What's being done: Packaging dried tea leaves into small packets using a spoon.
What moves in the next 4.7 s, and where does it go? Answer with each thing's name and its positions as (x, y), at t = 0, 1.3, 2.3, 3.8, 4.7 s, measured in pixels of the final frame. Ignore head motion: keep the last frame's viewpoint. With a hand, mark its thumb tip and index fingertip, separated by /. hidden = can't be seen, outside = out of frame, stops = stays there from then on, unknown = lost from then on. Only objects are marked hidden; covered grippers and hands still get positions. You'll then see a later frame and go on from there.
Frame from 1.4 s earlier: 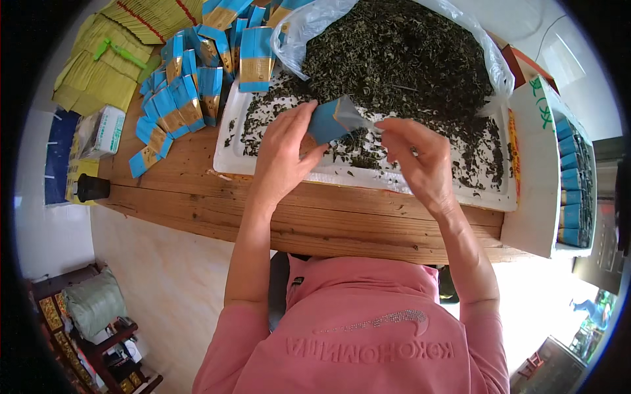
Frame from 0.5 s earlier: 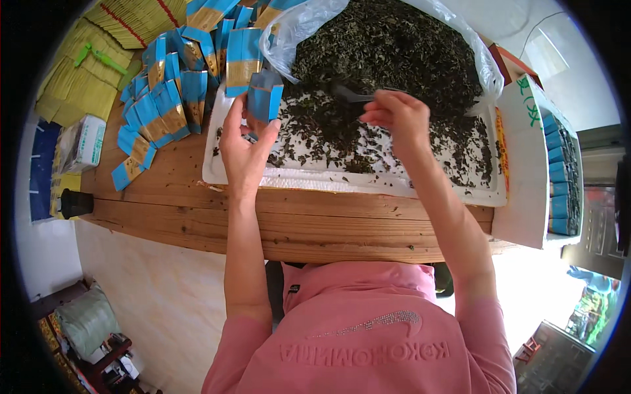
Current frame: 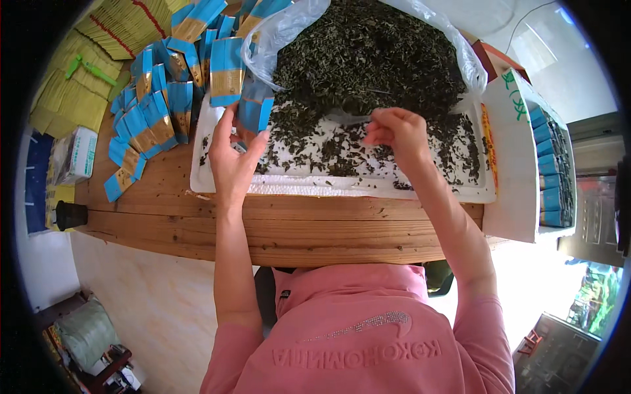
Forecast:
clear plastic spoon: (350, 117) (376, 86) (372, 86) (360, 141) (361, 81)
blue and gold tea packet: (253, 113) (315, 108) (305, 104) (281, 96) (303, 102)
left hand: (265, 134)/(241, 105) (314, 132)/(302, 93) (306, 126)/(290, 93) (292, 114)/(268, 88) (306, 125)/(288, 90)
right hand: (375, 111)/(370, 117) (413, 103)/(404, 91) (399, 88)/(393, 87) (389, 135)/(385, 138) (397, 84)/(391, 81)

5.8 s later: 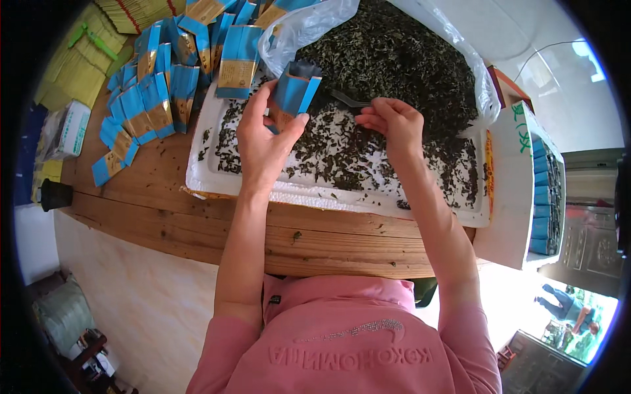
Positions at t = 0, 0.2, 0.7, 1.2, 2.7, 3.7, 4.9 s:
clear plastic spoon: (350, 100) (368, 111) (364, 99) (357, 98) (365, 105) (401, 140) hidden
blue and gold tea packet: (294, 95) (295, 96) (305, 101) (320, 111) (325, 119) (318, 116) (397, 145)
left hand: (304, 116)/(279, 84) (304, 117)/(279, 86) (310, 122)/(292, 88) (318, 132)/(307, 91) (325, 140)/(322, 98) (328, 138)/(306, 89) (397, 165)/(406, 129)
right hand: (377, 100)/(371, 102) (389, 110)/(385, 111) (386, 105)/(382, 102) (392, 130)/(378, 116) (403, 141)/(389, 124) (423, 150)/(420, 143) (444, 149)/(444, 130)

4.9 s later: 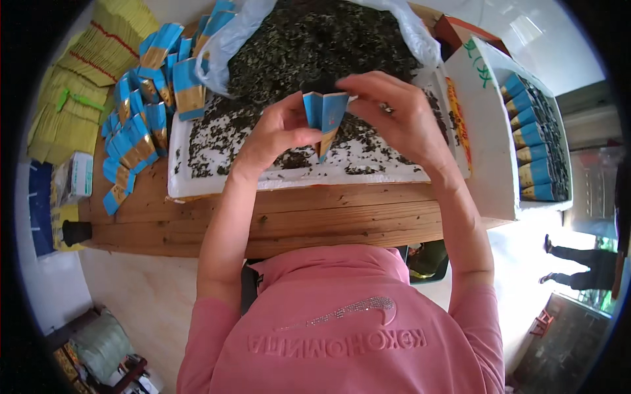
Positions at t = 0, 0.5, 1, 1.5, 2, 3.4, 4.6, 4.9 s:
clear plastic spoon: hidden (343, 110) (343, 110) (343, 110) (343, 110) (375, 82) (335, 74) (325, 69)
blue and gold tea packet: (325, 118) (525, 56) (505, 86) (505, 88) (505, 88) hidden hidden hidden
blue and gold tea packet: (188, 89) (188, 89) (188, 89) (188, 89) (188, 89) (164, 96) (260, 100) (262, 99)
left hand: (318, 135)/(327, 101) (274, 115)/(276, 92) (279, 123)/(279, 103) (274, 123)/(274, 105) (275, 124)/(276, 107) (182, 105)/(165, 100) (261, 120)/(247, 90) (263, 119)/(248, 88)
right hand: (359, 105)/(350, 87) (546, 73)/(544, 62) (516, 84)/(517, 86) (538, 141)/(536, 149) (534, 148)/(532, 150) (400, 92)/(400, 89) (343, 70)/(340, 72) (341, 62)/(335, 64)

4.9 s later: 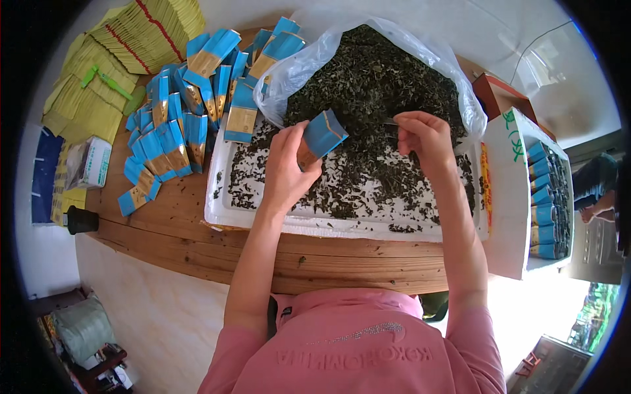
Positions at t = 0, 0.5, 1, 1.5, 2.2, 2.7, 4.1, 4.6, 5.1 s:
clear plastic spoon: (385, 121) (344, 128) (410, 115) (390, 122) (346, 123) (382, 117) (377, 111) (370, 115) (355, 117)
right hand: (402, 120)/(394, 118) (366, 156)/(341, 138) (429, 126)/(426, 117) (405, 121)/(398, 117) (380, 139)/(360, 126) (397, 117)/(391, 114) (393, 115)/(387, 110) (388, 114)/(379, 112) (382, 124)/(375, 115)

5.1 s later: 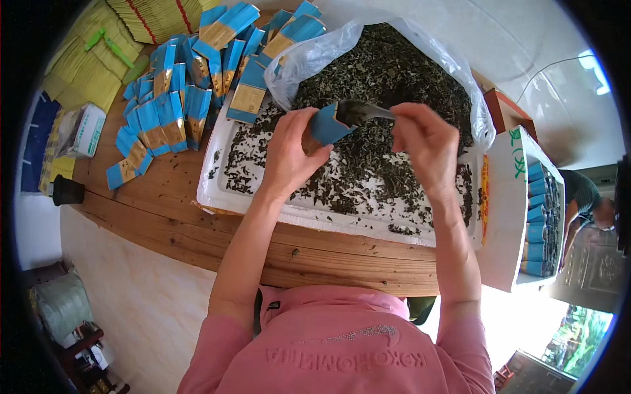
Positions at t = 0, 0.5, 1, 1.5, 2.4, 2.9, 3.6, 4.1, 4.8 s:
clear plastic spoon: (370, 111) (352, 118) (387, 157) (384, 157) (378, 158) (378, 158) (384, 158) (401, 153) (420, 146)
blue and gold tea packet: (327, 126) (328, 131) (311, 123) (332, 162) (528, 173) (527, 170) hidden hidden hidden
blue and gold tea packet: (133, 150) (133, 150) (133, 150) (133, 150) (133, 150) (133, 150) (133, 150) (134, 144) (125, 139)
left hand: (326, 148)/(315, 112) (330, 152)/(316, 113) (322, 148)/(314, 113) (330, 177)/(333, 140) (331, 175)/(335, 143) (329, 173)/(337, 144) (279, 129)/(273, 107) (145, 144)/(120, 154) (140, 140)/(131, 136)
right hand: (398, 122)/(391, 112) (393, 143)/(379, 129) (414, 162)/(414, 153) (359, 163)/(363, 151) (533, 168)/(531, 169) (530, 171)/(537, 162) (397, 174)/(400, 169) (414, 171)/(413, 170) (436, 162)/(436, 155)

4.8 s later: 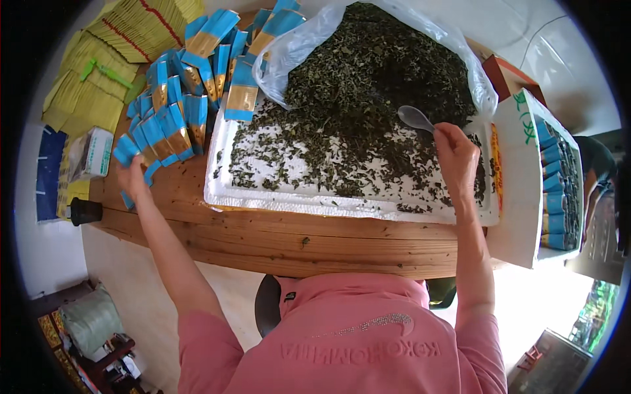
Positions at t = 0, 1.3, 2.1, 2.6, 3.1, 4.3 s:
clear plastic spoon: (418, 120) hidden (358, 94) (340, 101) (404, 117) (342, 95)
blue and gold tea packet: (131, 158) (315, 128) (304, 118) (306, 120) (295, 121) (322, 118)
left hand: (146, 156)/(137, 154) (304, 146)/(304, 107) (308, 138)/(292, 107) (310, 138)/(294, 106) (290, 140)/(282, 106) (330, 139)/(311, 102)
right hand: (438, 134)/(437, 127) (352, 130)/(338, 118) (365, 91)/(359, 92) (356, 99)/(349, 91) (425, 117)/(422, 110) (382, 110)/(365, 96)

